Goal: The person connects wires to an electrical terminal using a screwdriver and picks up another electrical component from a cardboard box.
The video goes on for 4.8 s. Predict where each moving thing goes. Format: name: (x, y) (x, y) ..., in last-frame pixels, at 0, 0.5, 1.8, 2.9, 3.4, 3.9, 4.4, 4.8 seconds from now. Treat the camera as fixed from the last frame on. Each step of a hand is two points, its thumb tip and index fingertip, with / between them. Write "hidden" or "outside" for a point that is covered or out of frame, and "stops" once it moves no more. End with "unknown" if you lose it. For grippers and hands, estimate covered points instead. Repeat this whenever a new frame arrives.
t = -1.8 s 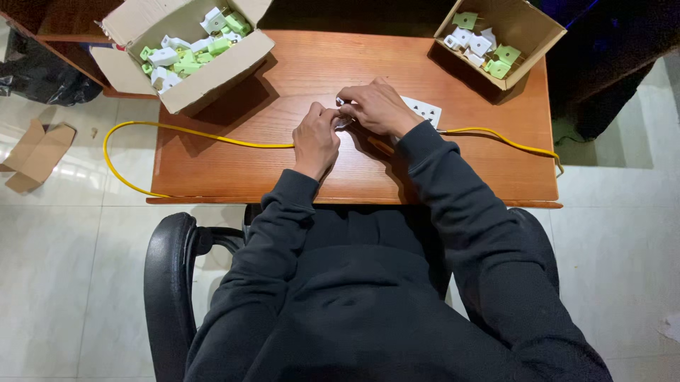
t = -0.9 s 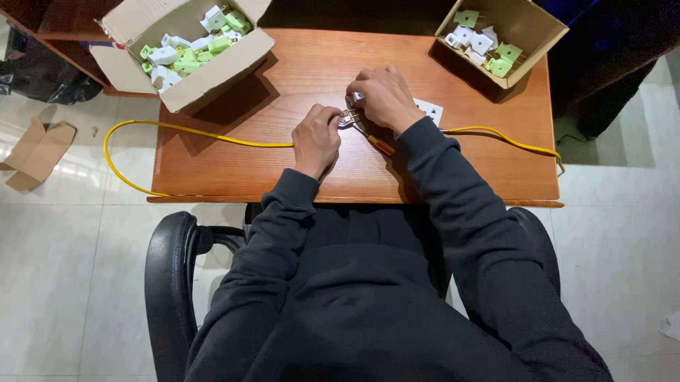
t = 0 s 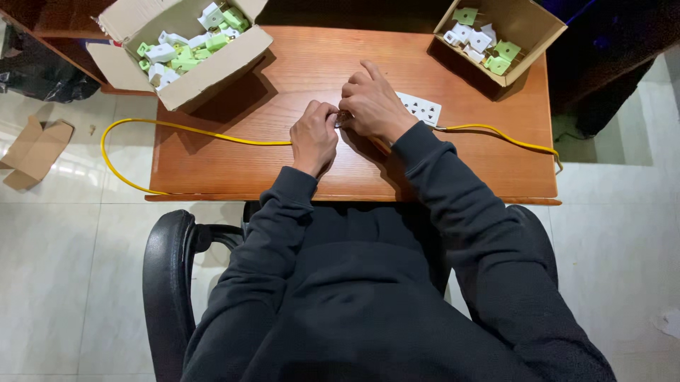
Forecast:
red and yellow screwdriver: (375, 141) (375, 141) (375, 141) hidden hidden (373, 129) (371, 116) (392, 112)
right hand: (341, 121)/(349, 112) (343, 116)/(350, 117) (347, 106)/(346, 102) (346, 111)/(349, 122) (349, 127)/(348, 115) (379, 144)/(383, 134) (379, 116)/(371, 113) (395, 117)/(395, 108)

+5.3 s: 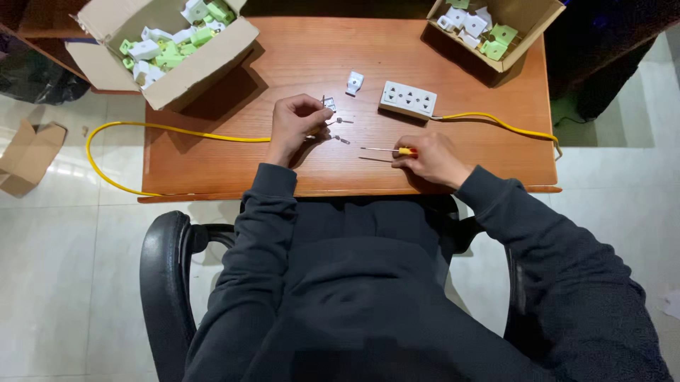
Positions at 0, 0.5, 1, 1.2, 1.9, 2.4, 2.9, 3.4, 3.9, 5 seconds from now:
red and yellow screwdriver: (399, 152) (357, 100) (351, 90) (335, 98) (338, 91) (374, 116) (367, 117) (370, 113) (365, 115) (362, 107)
left hand: (338, 115)/(329, 111) (329, 114)/(318, 112) (334, 118)/(323, 113) (333, 124)/(325, 114) (326, 110)/(326, 104) (327, 108)/(326, 104) (326, 109)/(325, 105) (326, 109)/(325, 107) (326, 110)/(324, 108) (331, 114)/(329, 112)
right hand: (394, 167)/(394, 152) (351, 107)/(353, 102) (332, 101)/(337, 88) (325, 106)/(324, 100) (319, 98)/(322, 85) (363, 112)/(365, 115) (356, 113)/(357, 114) (356, 107)/(362, 111) (354, 117)/(360, 111) (358, 113)/(353, 98)

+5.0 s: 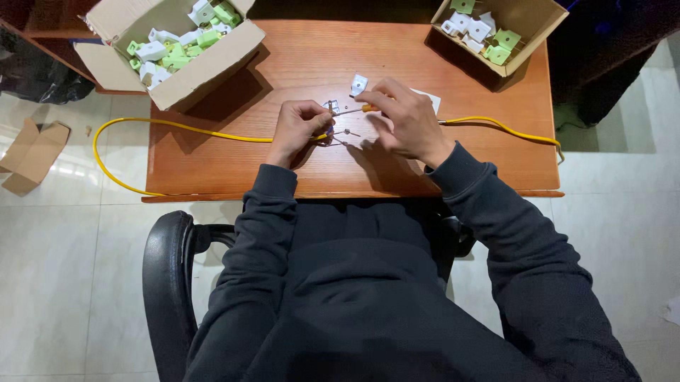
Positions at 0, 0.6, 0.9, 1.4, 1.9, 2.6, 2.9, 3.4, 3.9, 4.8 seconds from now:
red and yellow screwdriver: (368, 108) (367, 110) (367, 109) (376, 108) (354, 120) (364, 128) (368, 131) (368, 130) (384, 103) (369, 114)
metal plug pin: (329, 107) (331, 108) (333, 109) (335, 109) (341, 128) hidden hidden hidden (360, 118) (360, 118)
metal plug pin: hidden hidden hidden hidden hidden (347, 157) hidden hidden hidden (348, 142)
left hand: (336, 115)/(334, 113) (335, 115)/(333, 112) (335, 113)/(333, 111) (337, 115)/(335, 113) (343, 132)/(345, 127) (338, 122)/(340, 106) (335, 116)/(336, 104) (346, 132)/(344, 104) (347, 127)/(352, 113) (345, 139)/(352, 126)
right hand: (363, 115)/(358, 99) (363, 111)/(356, 100) (364, 109)/(358, 107) (365, 106)/(362, 101) (353, 121)/(344, 111) (376, 125)/(374, 124) (365, 133)/(363, 129) (365, 133)/(359, 135) (369, 106)/(369, 96) (358, 119)/(360, 111)

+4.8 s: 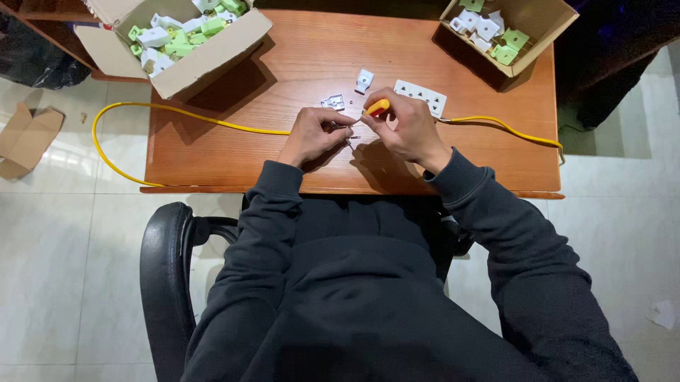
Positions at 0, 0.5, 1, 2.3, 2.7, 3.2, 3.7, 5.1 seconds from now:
right hand: (364, 114)/(366, 106) (371, 112)/(377, 100) (373, 117)/(379, 105) (374, 110)/(381, 107) (371, 117)/(369, 115) (374, 114)/(363, 106) (365, 119)/(355, 110) (365, 129)/(374, 138)

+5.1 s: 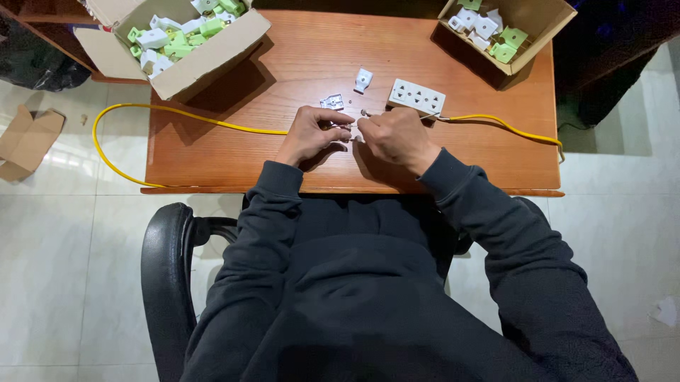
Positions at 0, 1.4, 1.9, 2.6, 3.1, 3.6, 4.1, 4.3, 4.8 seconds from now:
red and yellow screwdriver: hidden (374, 107) (407, 83) (388, 69) stops
metal plug pin: (346, 126) (356, 112) hidden hidden hidden hidden hidden hidden hidden
left hand: (350, 136)/(354, 119) (346, 109)/(352, 107) (340, 99)/(336, 93) (332, 110)/(334, 98) stops
right hand: (365, 129)/(374, 137) (363, 113)/(364, 111) (356, 90)/(361, 102) (341, 86)/(358, 100) (361, 88)/(362, 100) (352, 92)/(356, 99) (355, 89)/(359, 100) stops

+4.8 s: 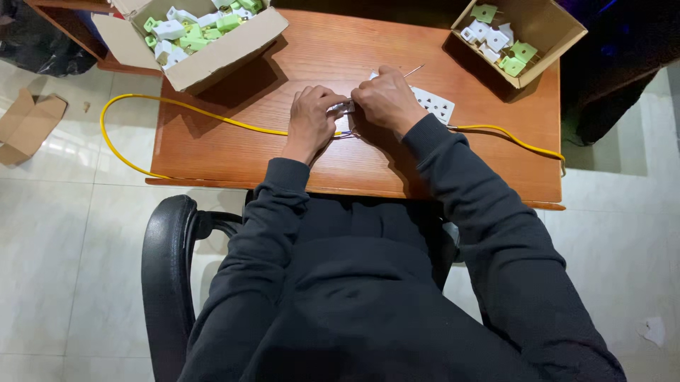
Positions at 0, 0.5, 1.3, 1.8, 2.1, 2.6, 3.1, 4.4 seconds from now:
red and yellow screwdriver: (402, 77) (404, 77) (427, 99) (412, 96) (410, 96) (410, 96) (404, 100) (403, 104)
right hand: (365, 91)/(371, 105) (370, 92)/(373, 105) (380, 120)/(386, 115) (371, 106)/(371, 103) (372, 105)/(367, 104) (373, 107)/(366, 108) (372, 108)/(367, 109) (364, 110)/(367, 107)

